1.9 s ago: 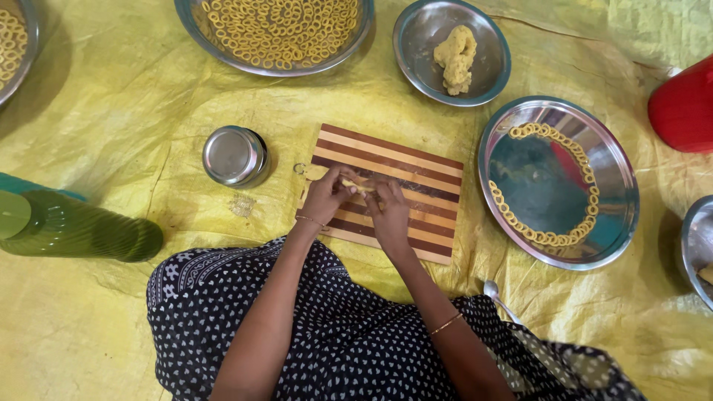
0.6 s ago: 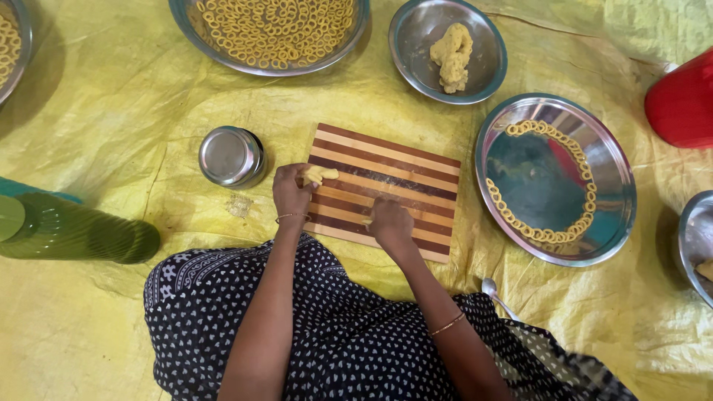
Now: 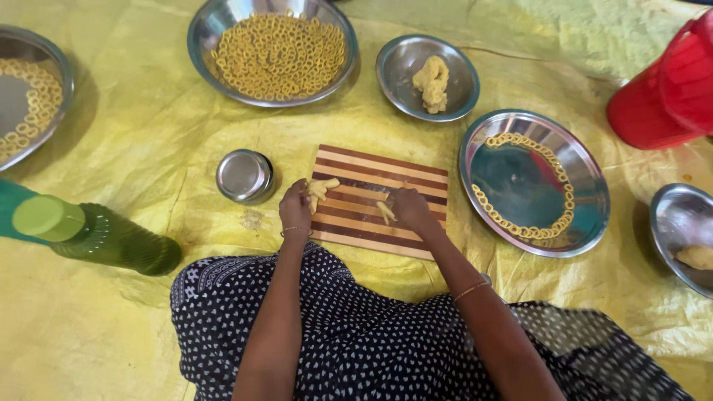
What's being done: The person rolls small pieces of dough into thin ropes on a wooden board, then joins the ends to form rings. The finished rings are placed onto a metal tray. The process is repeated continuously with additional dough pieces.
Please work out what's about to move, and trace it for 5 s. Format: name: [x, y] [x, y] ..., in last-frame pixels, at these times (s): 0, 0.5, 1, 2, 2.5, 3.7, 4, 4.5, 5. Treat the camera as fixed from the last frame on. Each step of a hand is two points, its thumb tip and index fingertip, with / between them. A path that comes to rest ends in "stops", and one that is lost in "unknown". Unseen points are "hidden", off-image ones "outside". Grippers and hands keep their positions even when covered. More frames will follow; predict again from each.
thin dough rope: [387, 211] [391, 223] [391, 223] [390, 223] [434, 179] [420, 220] [420, 221] [403, 209] [428, 201]
left hand: [305, 196]/[306, 181] [333, 215]/[334, 204] [328, 262]/[333, 248] [340, 193]/[342, 188] [340, 182]/[343, 177] [329, 202]/[301, 197] [335, 203]/[301, 190] [380, 246]/[377, 211] [381, 241]/[367, 198]
right hand: [394, 206]/[391, 203] [452, 187]/[454, 184] [506, 194]/[511, 189] [366, 217]/[396, 203] [424, 146]/[448, 134] [406, 212]/[428, 199] [410, 215]/[419, 197] [410, 207]/[410, 200] [416, 179]/[441, 172]

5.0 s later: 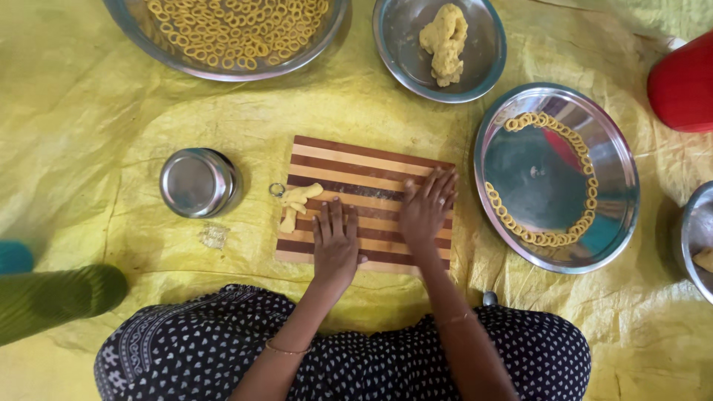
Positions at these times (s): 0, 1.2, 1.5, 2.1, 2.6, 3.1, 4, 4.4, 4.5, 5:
thin dough rope: [423, 208] [390, 235] [414, 207] [431, 174] [406, 215] [397, 249] [417, 185] [400, 217] [396, 231] [403, 205]
left hand: [367, 257]/[350, 206] [361, 244]/[347, 200] [371, 256]/[349, 199] [373, 257]/[352, 203] [373, 260]/[352, 205] [363, 231]/[351, 200] [374, 263]/[352, 201] stops
right hand: [410, 180]/[440, 167] [368, 239]/[392, 214] [396, 178]/[424, 160] [426, 138]/[455, 118] [387, 191]/[413, 169] [365, 236]/[384, 213] [398, 139]/[427, 121] [367, 186]/[394, 163] [370, 208]/[389, 183] [404, 185]/[438, 172]

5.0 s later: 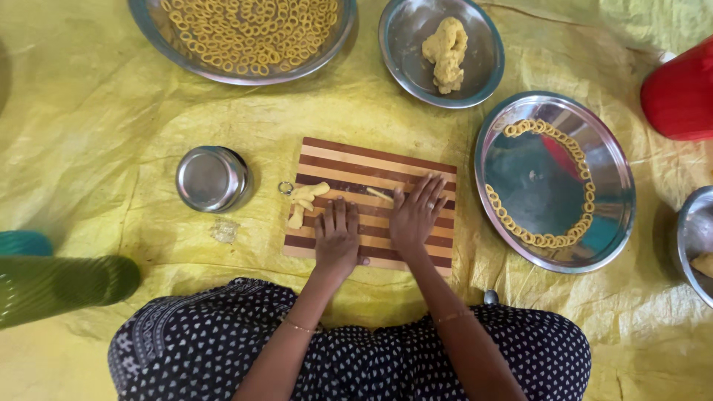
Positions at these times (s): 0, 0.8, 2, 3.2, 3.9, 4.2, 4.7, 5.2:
thin dough rope: [399, 203] [404, 189] [397, 202] [387, 237] [405, 186] [398, 210] [389, 245] [400, 206]
left hand: [369, 263]/[350, 203] [373, 260]/[353, 199] [361, 251]/[351, 190] [305, 185]/[296, 162] [282, 160]/[283, 149] [284, 162]/[283, 152] [286, 175]/[286, 164] [289, 173]/[288, 165]
right hand: [399, 186]/[431, 175] [402, 165]/[432, 150] [377, 162]/[404, 141] [346, 236]/[368, 204] [368, 124]/[395, 99] [354, 167]/[381, 144] [345, 242]/[366, 213] [380, 176]/[400, 154]

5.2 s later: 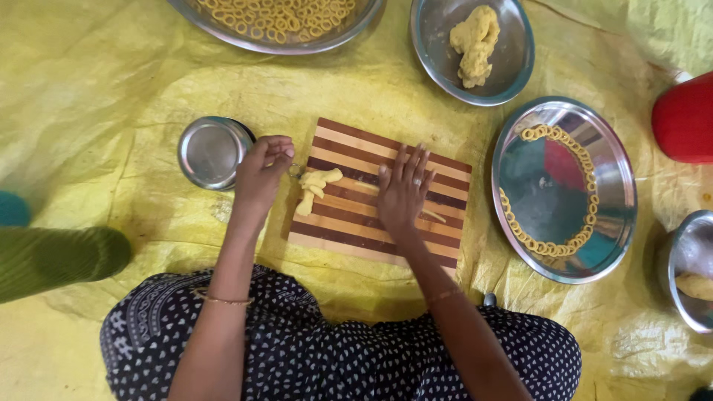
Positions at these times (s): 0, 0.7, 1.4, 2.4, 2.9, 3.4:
thin dough rope: [401, 199] [398, 201] [391, 213] [392, 204] [402, 198] [399, 173]
striped wooden cutting board: [382, 196] [382, 196] [382, 196] [364, 212] [374, 207] [377, 181]
left hand: [290, 155]/[290, 146] [293, 147]/[292, 139] [297, 162]/[296, 154] [300, 168]/[299, 159] [309, 197]/[291, 158] [316, 218]/[313, 145]
right hand: [384, 167]/[406, 145] [379, 169]/[403, 145] [408, 203]/[436, 185] [413, 163]/[440, 141] [420, 154]/[446, 130] [409, 123]/[432, 95]

